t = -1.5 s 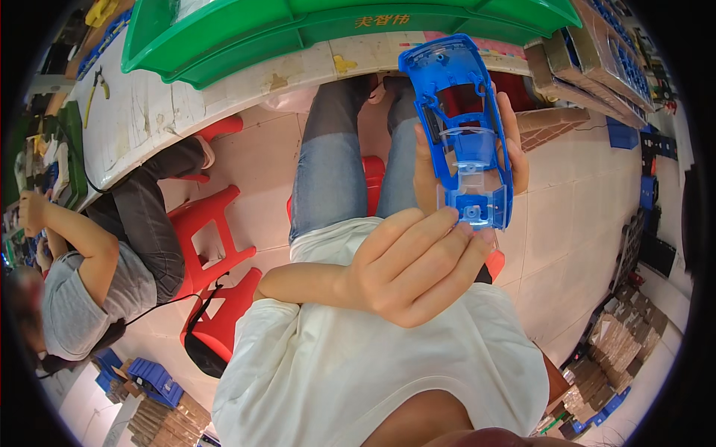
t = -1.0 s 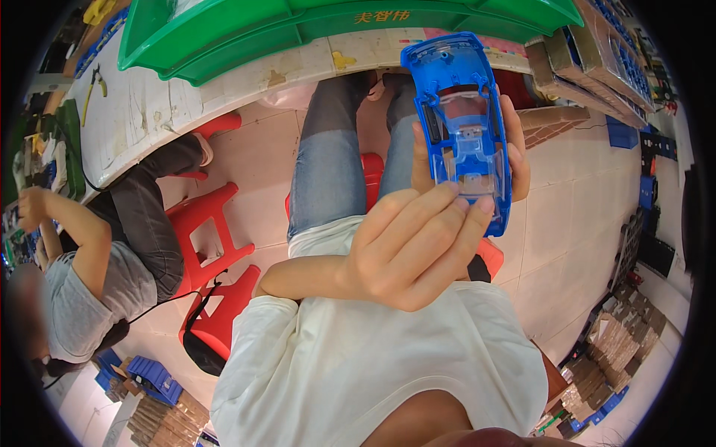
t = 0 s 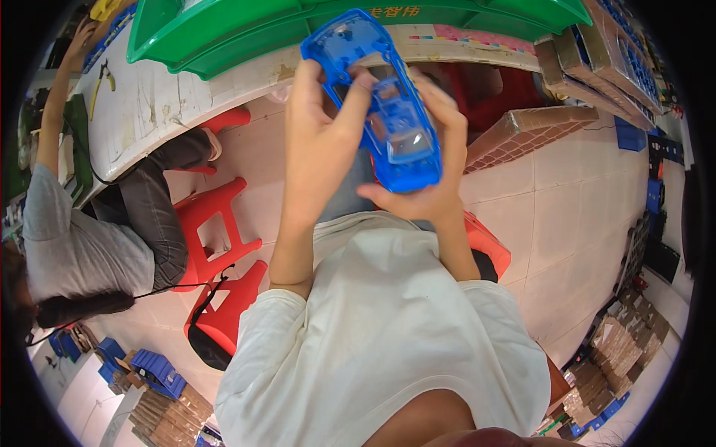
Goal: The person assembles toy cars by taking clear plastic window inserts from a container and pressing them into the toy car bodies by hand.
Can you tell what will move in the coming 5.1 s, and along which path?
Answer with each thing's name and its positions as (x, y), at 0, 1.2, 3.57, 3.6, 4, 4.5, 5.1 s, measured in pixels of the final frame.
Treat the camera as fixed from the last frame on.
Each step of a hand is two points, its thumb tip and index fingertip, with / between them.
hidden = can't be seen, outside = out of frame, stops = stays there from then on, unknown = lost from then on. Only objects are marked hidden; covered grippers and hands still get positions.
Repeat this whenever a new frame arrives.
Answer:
blue toy car body: (376, 101) (378, 107) (363, 97) (363, 95) (380, 85) (375, 85) (379, 89)
clear plastic window insert: (389, 106) (386, 114) (373, 99) (373, 97) (382, 89) (380, 85) (381, 91)
left hand: (367, 77)/(354, 69) (380, 99)/(376, 93) (390, 113)/(373, 81) (389, 113)/(373, 80) (382, 109)/(380, 85) (380, 106)/(372, 83) (379, 118)/(375, 88)
right hand: (363, 177)/(428, 82) (398, 101)/(406, 104) (401, 130)/(395, 103) (401, 129)/(395, 103) (395, 108)/(388, 94) (397, 110)/(395, 102) (384, 111)/(392, 103)

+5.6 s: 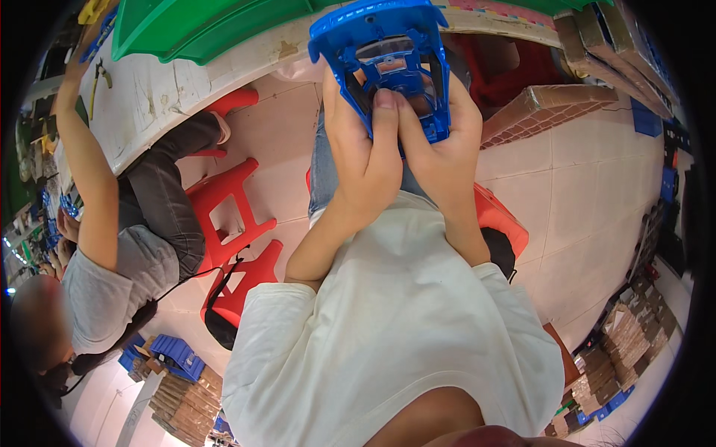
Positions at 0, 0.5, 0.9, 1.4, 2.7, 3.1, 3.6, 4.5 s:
blue toy car body: (387, 67) (389, 53) (372, 78) (401, 119) (408, 135) (410, 131) (381, 109) (425, 99)
clear plastic window insert: (392, 67) (387, 78) (382, 87) (398, 127) (398, 145) (404, 135) (385, 102) (414, 102)
left hand: (379, 95)/(363, 56) (433, 128)/(388, 62) (329, 107)/(373, 59) (328, 123)/(407, 103) (335, 120)/(422, 112) (332, 115)/(419, 107) (342, 108)/(392, 86) (416, 145)/(422, 92)
right hand: (397, 96)/(404, 80) (433, 130)/(428, 47) (481, 213)/(499, 60) (534, 128)/(488, 38) (591, 308)/(505, 220) (602, 284)/(501, 220) (466, 303)/(425, 254) (416, 143)/(415, 87)

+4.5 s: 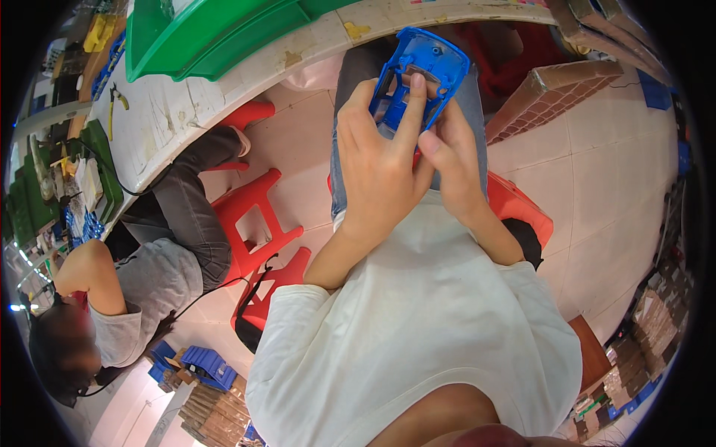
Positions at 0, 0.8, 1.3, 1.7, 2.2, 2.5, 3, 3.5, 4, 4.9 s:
blue toy car body: (418, 85) (119, 141) (134, 128) hidden hidden hidden hidden (132, 126) stops
blue toy car body: hidden hidden hidden hidden hidden hidden hidden hidden (549, 104) (490, 113)
clear plastic window insert: hidden hidden hidden hidden hidden outside outside outside (465, 33) (281, 46)
left hand: (424, 135)/(420, 81) (133, 136)/(118, 143) (123, 122)/(110, 125) (104, 5)/(105, 2) outside outside outside (243, 2)/outside (381, 73)/(379, 55) (272, 87)/(267, 80)
right hand: (420, 130)/(415, 78) (535, 7)/outside unknown

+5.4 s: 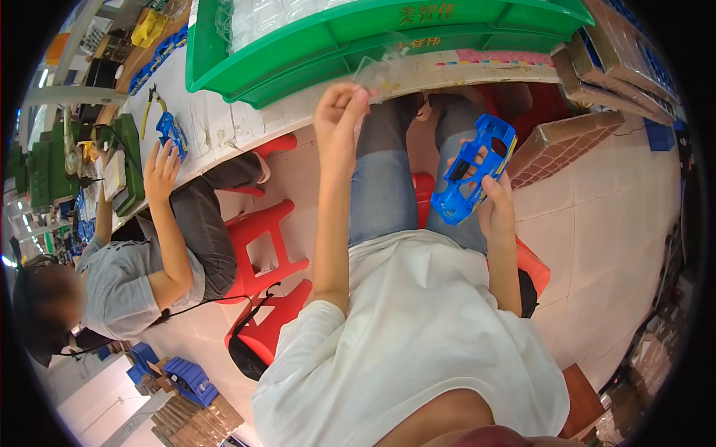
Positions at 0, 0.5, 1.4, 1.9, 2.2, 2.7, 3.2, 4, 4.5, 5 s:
blue toy car body: (475, 169) (502, 185) (560, 196) (556, 198) (565, 195) (551, 198) (545, 185) (514, 183) (509, 183) (524, 196)
clear plastic window insert: (380, 74) (428, 118) (454, 140) (459, 159) (463, 164) (457, 165) (356, 110) (403, 145) (423, 175) (424, 172)
left hand: (363, 92)/(360, 88) (391, 141)/(391, 131) (411, 157)/(409, 148) (408, 162)/(407, 155) (416, 168)/(412, 158) (413, 169)/(410, 161) (341, 132)/(345, 127) (371, 180)/(367, 173) (382, 195)/(378, 184) (385, 194)/(377, 181)
right hand: (486, 178)/(472, 139) (520, 202)/(483, 139) (581, 254)/(537, 152) (586, 255)/(544, 154) (584, 254)/(551, 151) (588, 268)/(550, 176) (558, 217)/(534, 140) (532, 206)/(499, 136) (517, 232)/(496, 130) (526, 248)/(495, 144)

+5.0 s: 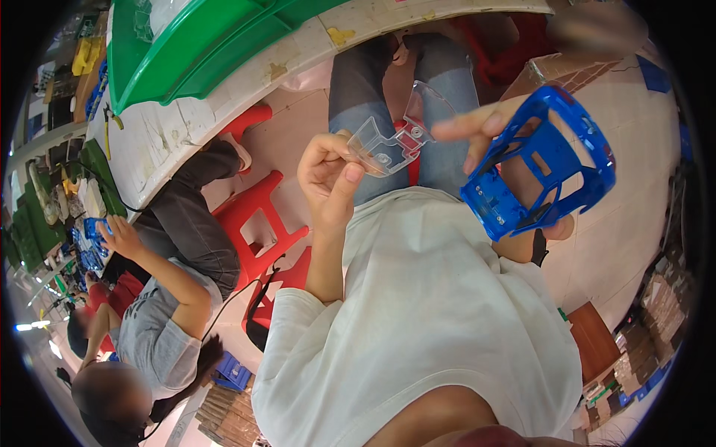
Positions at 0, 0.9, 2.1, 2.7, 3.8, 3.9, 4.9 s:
blue toy car body: (539, 163) (521, 160) (481, 195) (504, 193) (489, 188) (489, 190) (489, 117)
clear plastic window insert: (403, 134) (425, 147) (400, 125) (413, 142) (439, 94) (438, 95) (501, 157)
left hand: (356, 173)/(346, 154) (361, 175)/(372, 171) (418, 136)/(392, 78) (385, 119)/(393, 94) (419, 153)/(420, 131) (418, 155)/(419, 133) (474, 220)/(504, 209)
right hand: (543, 231)/(494, 92) (567, 201)/(478, 94) (511, 239)/(456, 135) (531, 244)/(458, 133) (498, 242)/(454, 126) (496, 243)/(454, 129) (437, 142)/(532, 136)

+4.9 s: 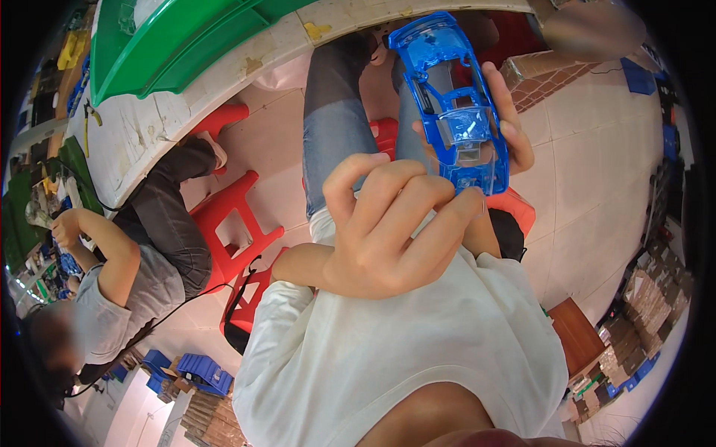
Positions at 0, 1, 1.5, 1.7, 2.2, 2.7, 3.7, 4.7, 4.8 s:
blue toy car body: (453, 103) (459, 115) (443, 120) (436, 129) (355, 96) (379, 106) (376, 108) (355, 95) (355, 97)
clear plastic window insert: (464, 140) (467, 132) (452, 126) (443, 131) (362, 99) (380, 106) (380, 108) (362, 95) (362, 96)
left hand: (440, 204)/(469, 189) (459, 196)/(486, 183) (490, 213)/(462, 150) (448, 171)/(375, 65) (344, 83)/(338, 73) (373, 92)/(359, 84) (372, 89)/(364, 83) (348, 82)/(345, 74) (347, 83)/(343, 76)
right hand: (401, 130)/(497, 119) (442, 154)/(502, 125) (455, 189)/(506, 155) (412, 184)/(484, 110) (374, 120)/(380, 88) (388, 94)/(397, 96) (389, 98)/(399, 95) (379, 116)/(376, 112) (380, 117)/(377, 113)

